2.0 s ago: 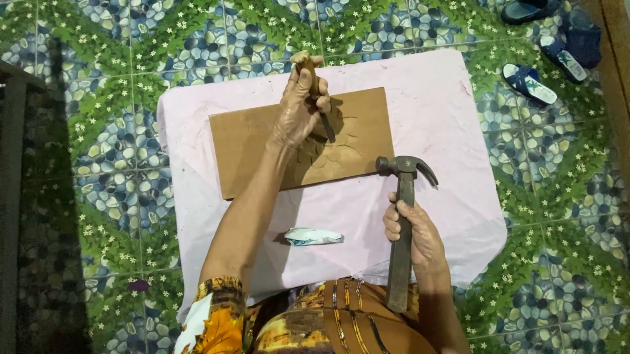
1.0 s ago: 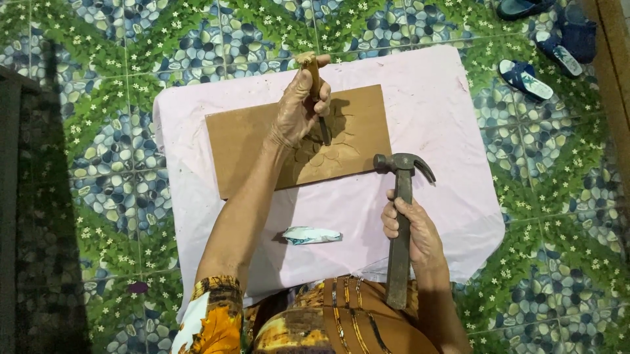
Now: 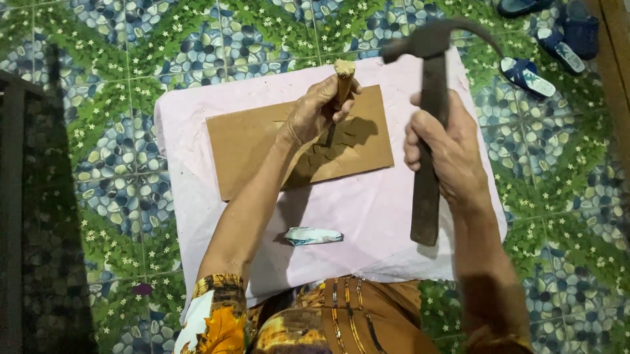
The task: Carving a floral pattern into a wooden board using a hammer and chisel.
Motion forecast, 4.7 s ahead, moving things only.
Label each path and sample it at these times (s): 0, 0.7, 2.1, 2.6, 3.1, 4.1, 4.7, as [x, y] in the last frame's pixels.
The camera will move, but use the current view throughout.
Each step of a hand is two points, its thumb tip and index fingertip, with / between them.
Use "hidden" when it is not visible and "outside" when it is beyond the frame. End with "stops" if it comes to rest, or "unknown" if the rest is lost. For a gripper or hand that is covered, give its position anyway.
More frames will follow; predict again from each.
claw hammer with dark handle: [432, 108] [419, 95] [461, 157] [431, 199] [419, 206] stops
wooden-handled chisel: [338, 103] [341, 104] [369, 118] [381, 167] [383, 155] [374, 150] [310, 129]
left hand: [332, 73]/[357, 84] [337, 75]/[358, 86] [394, 120]/[386, 113] [417, 181]/[408, 167] [420, 161]/[406, 153] [406, 150]/[393, 148] [334, 122]/[323, 135]
right hand: [414, 115]/[416, 100] [403, 92]/[404, 84] [448, 155]/[446, 141] [425, 190]/[425, 188] [411, 196]/[412, 194] stops

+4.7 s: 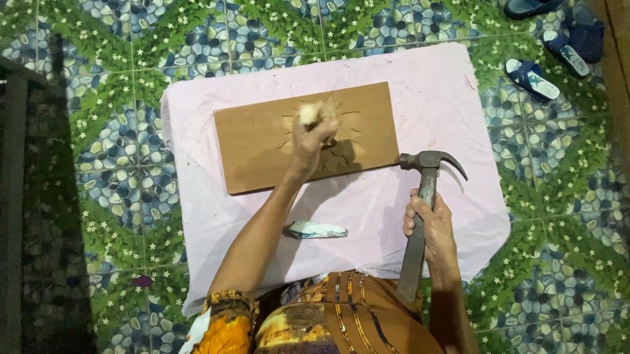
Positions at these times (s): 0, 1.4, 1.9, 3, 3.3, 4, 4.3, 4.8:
claw hammer with dark handle: [423, 206] [416, 172] [418, 174] [427, 203] [425, 207] [426, 202] [440, 179] [439, 185]
wooden-handled chisel: [315, 126] [345, 139] [347, 140] [313, 129] [322, 129] [341, 130] [360, 138] [366, 143]
left hand: [340, 120]/[329, 132] [367, 141]/[362, 134] [368, 144]/[366, 133] [340, 113]/[333, 125] [349, 121]/[342, 130] [371, 125]/[356, 126] [388, 133]/[372, 140] [390, 135]/[372, 147]
right hand: [415, 196]/[414, 193] [386, 188]/[394, 209] [388, 190]/[393, 202] [411, 205]/[412, 199] [408, 208]/[410, 203] [409, 204]/[410, 198] [413, 193]/[419, 182] [414, 196]/[416, 194]

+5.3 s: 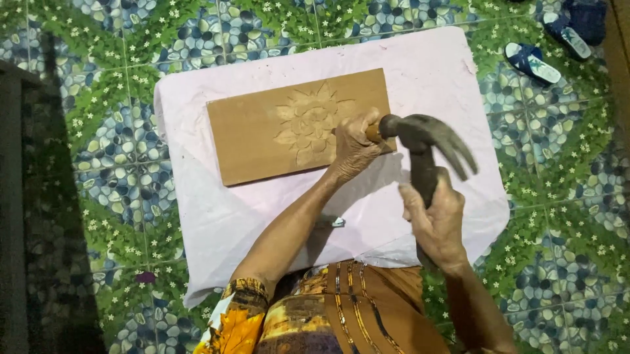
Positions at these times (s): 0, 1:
claw hammer with dark handle: [423, 172] [458, 184]
wooden-handled chisel: [361, 131] [372, 144]
left hand: [393, 122]/[375, 134] [401, 138]/[389, 147]
right hand: [413, 183]/[414, 185] [436, 194]/[437, 186]

